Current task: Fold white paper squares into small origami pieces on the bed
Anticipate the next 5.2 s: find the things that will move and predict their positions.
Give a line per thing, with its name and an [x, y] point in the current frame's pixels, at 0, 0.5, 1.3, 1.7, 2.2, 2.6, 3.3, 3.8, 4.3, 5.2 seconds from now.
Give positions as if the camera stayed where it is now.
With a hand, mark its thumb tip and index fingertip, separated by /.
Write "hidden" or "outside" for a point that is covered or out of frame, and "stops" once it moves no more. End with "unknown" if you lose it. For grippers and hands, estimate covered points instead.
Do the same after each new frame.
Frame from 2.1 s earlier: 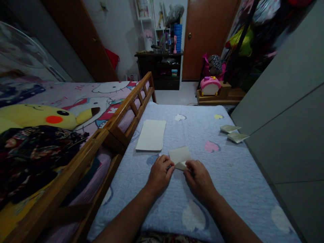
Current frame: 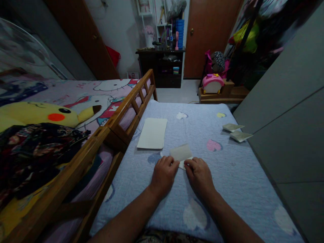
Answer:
partly folded white paper: [181, 155] [182, 157] [182, 157] [182, 157] [182, 157] [182, 157] [182, 157] [183, 159] [185, 159] [185, 163]
left hand: [177, 166]/[179, 165] [180, 182]/[184, 172] [179, 183]/[182, 171] [179, 183]/[182, 171] [179, 183]/[182, 169] [178, 182]/[182, 167] [179, 182]/[181, 168] [178, 182]/[182, 168] [176, 183]/[181, 170] [178, 161]/[181, 155]
right hand: [186, 165]/[184, 165] [188, 167]/[183, 167] [188, 168]/[183, 165] [188, 168]/[183, 166] [186, 167]/[184, 166] [186, 166]/[185, 164] [190, 168]/[188, 158] [200, 173]/[192, 157] [189, 153]/[188, 139] [191, 155]/[190, 151]

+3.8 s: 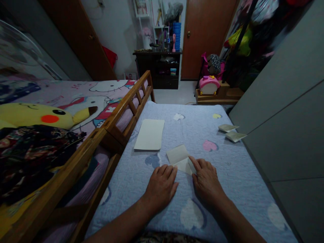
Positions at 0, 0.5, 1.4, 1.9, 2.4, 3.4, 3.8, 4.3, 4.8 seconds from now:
partly folded white paper: [180, 159] [182, 160] [182, 164] [183, 164] [182, 164] [179, 166] stops
left hand: [176, 183]/[179, 169] [173, 184]/[178, 170] [175, 162]/[178, 156] [175, 165]/[183, 156] stops
right hand: [196, 173]/[189, 158] [186, 153]/[185, 140] [187, 155]/[187, 152] [189, 154]/[189, 153] [189, 157]/[185, 156] [185, 164]/[180, 163] [184, 165]/[180, 164] [185, 165]/[180, 163] [185, 167]/[179, 163]

